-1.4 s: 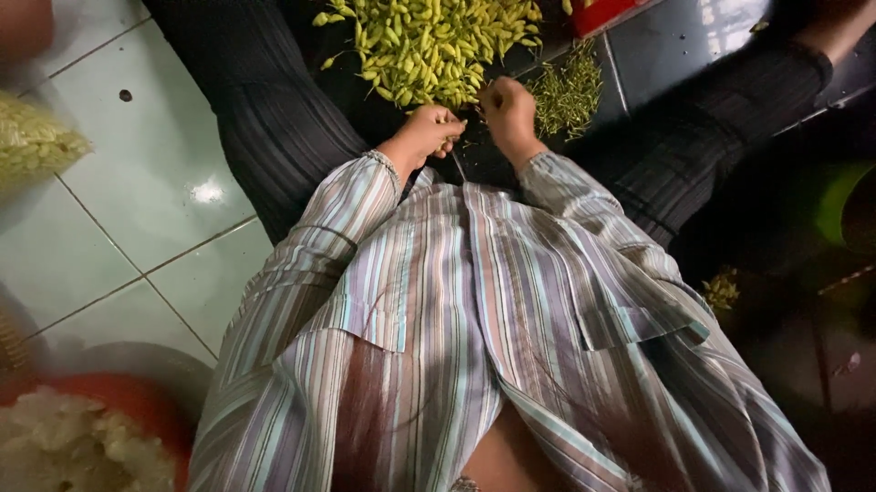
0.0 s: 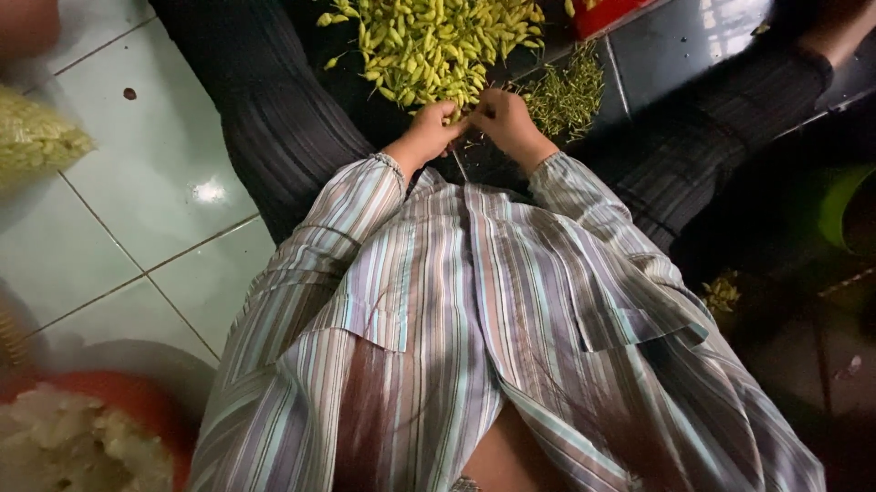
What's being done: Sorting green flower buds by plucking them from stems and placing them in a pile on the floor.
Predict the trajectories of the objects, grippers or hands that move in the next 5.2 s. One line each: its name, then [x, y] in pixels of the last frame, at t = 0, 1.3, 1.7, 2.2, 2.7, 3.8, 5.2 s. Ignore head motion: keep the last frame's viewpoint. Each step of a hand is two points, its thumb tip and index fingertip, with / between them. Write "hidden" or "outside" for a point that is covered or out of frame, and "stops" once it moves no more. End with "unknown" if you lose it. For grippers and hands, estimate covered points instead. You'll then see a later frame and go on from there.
handful of green buds: [452, 120] [443, 126] [446, 136] [445, 141] [439, 139] [449, 138] [425, 120]
left hand: [470, 123]/[457, 127] [451, 101]/[456, 98] [458, 117]/[462, 116] [462, 123]/[461, 126] [456, 121]/[455, 125] [471, 118]/[467, 118] [408, 74]/[438, 102]
right hand: [476, 121]/[479, 114] [458, 93]/[458, 89] [466, 106]/[464, 102] [468, 115]/[472, 114] [535, 97]/[538, 86] [482, 124]/[485, 117] [457, 131]/[456, 113]

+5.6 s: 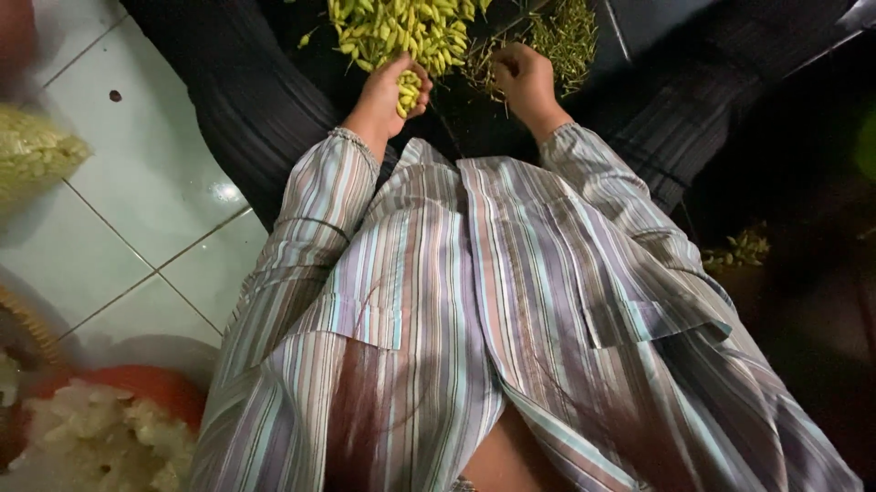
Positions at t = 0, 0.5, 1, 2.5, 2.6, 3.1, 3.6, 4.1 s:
handful of green buds: [408, 92] [389, 83] [388, 73] hidden hidden hidden hidden hidden
left hand: [405, 52]/[419, 71] [367, 41]/[392, 58] [356, 36]/[394, 44] [359, 17]/[379, 16] [349, 51]/[375, 56] [390, 54]/[399, 54] [449, 73]/[453, 54] [457, 74]/[453, 64]
right hand: [499, 68]/[495, 55] [433, 35]/[435, 25] [450, 44]/[447, 40] [533, 42]/[534, 37] [514, 46]/[515, 37] [465, 43]/[466, 36] [466, 57]/[464, 52] [462, 54]/[461, 61]

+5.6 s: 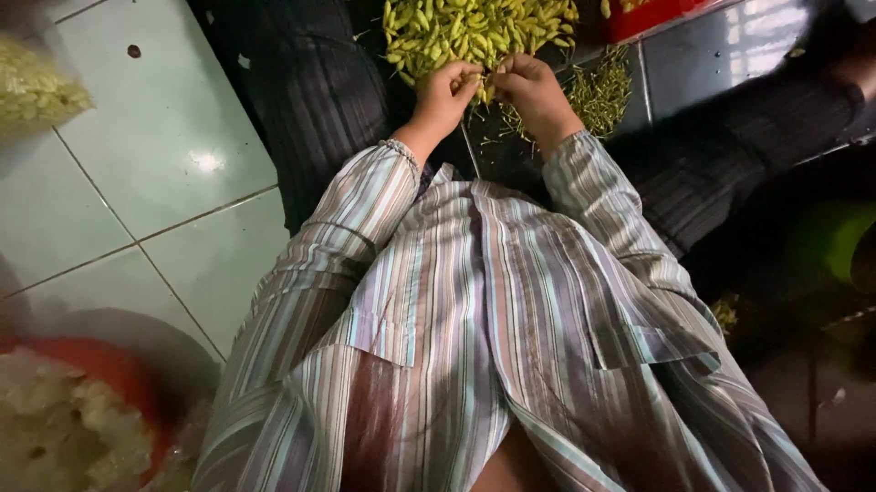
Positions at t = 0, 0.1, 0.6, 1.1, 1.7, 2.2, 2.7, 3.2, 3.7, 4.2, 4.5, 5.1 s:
handful of green buds: hidden hidden hidden hidden hidden [479, 106] [478, 114] [478, 121] [474, 110] [471, 98] [469, 97] [465, 94]
left hand: [476, 83]/[481, 71] [476, 84]/[480, 72] [475, 87]/[469, 89] [476, 89]/[476, 95] [478, 81]/[481, 90] [499, 117]/[491, 112] [482, 118]/[477, 115] [474, 127]/[469, 126] [466, 85]/[472, 91] [481, 104]/[478, 103] [479, 119]/[474, 113] [474, 77]/[475, 82]
right hand: [497, 77]/[498, 78] [494, 80]/[493, 80] [488, 81]/[492, 78] [486, 81]/[491, 80] [539, 88]/[537, 90] [512, 90]/[509, 95] [494, 106]/[495, 106] [528, 100]/[531, 99] [502, 57]/[504, 55] [493, 93]/[490, 95] [492, 113]/[494, 110] [499, 85]/[500, 75]

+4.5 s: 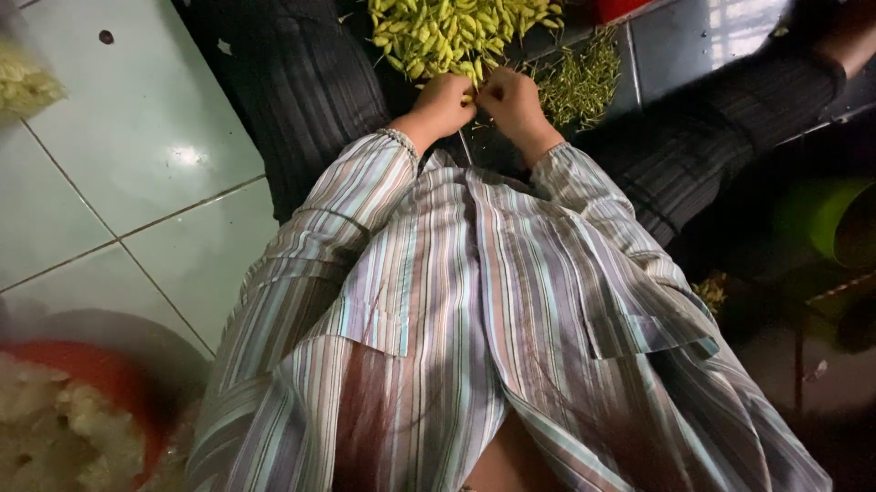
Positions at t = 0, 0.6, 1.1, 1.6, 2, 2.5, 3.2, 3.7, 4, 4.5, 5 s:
handful of green buds: [459, 82] [455, 78] hidden hidden hidden hidden hidden [440, 70] stops
left hand: [470, 105]/[464, 99] [465, 60]/[466, 66] [472, 71]/[472, 69] [474, 86]/[475, 83] [455, 51]/[461, 62] [456, 59]/[455, 65] [461, 70]/[460, 76] [440, 51]/[449, 45] [455, 59]/[456, 62] [464, 64]/[464, 68] [451, 50]/[451, 53]
right hand: [484, 99]/[486, 95] [490, 69]/[491, 58] [480, 72]/[481, 64] [482, 67]/[484, 67] [499, 79]/[501, 70] [491, 69]/[493, 66] [488, 71]/[489, 70] [479, 83]/[483, 65] [482, 79]/[485, 64] [474, 72]/[478, 63] [520, 91]/[516, 67]

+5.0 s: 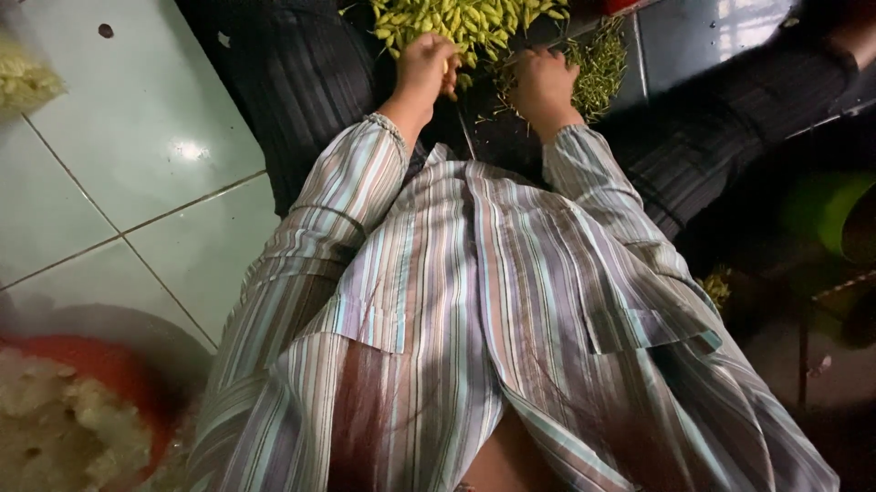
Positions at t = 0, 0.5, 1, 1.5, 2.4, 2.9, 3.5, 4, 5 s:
handful of green buds: [446, 68] [441, 71] [446, 74] [451, 78] [456, 82] [459, 82] [463, 81] [462, 84] [453, 77]
left hand: [454, 50]/[454, 52] [444, 54]/[449, 53] [474, 79]/[469, 85] [459, 52]/[467, 60] [472, 88]/[467, 89] [463, 64]/[465, 64] [471, 45]/[469, 48] [469, 52]/[471, 59] [465, 43]/[465, 51]
right hand: [524, 90]/[520, 65] [480, 53]/[478, 46] [482, 69]/[487, 71] [498, 47]/[503, 28] [482, 97]/[488, 96] [492, 32]/[496, 14] [494, 38]/[492, 32] [482, 65]/[489, 62] [498, 51]/[501, 43]

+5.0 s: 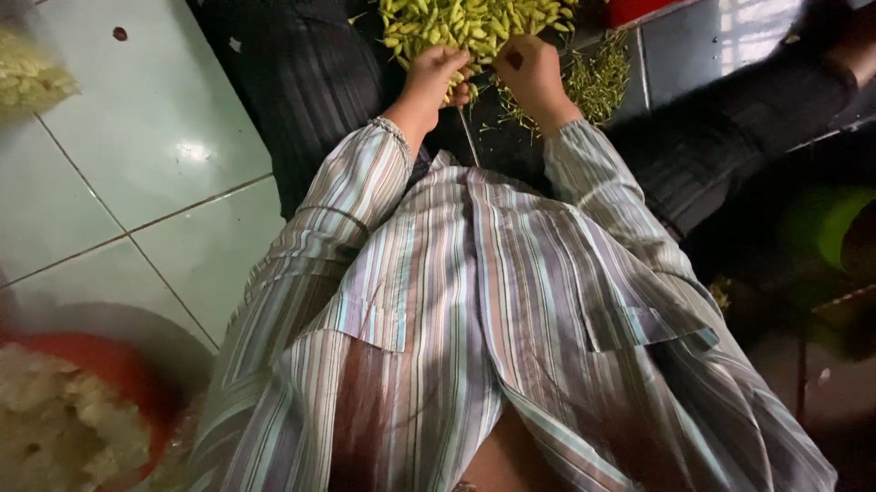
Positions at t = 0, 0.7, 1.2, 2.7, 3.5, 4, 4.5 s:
handful of green buds: [454, 87] [461, 87] [451, 76] hidden [463, 81] [352, 96] [265, 141]
left hand: [466, 55]/[466, 62] [471, 76]/[466, 81] [451, 53]/[454, 53] [477, 91]/[471, 94] [464, 59]/[473, 69] [332, 70]/[339, 75] [242, 119]/[255, 121]
right hand: [498, 62]/[502, 55] [500, 91]/[505, 91] [491, 23]/[500, 2] [523, 86]/[523, 70] [506, 36]/[510, 18] [578, 27]/[589, 23] [715, 92]/[721, 91]

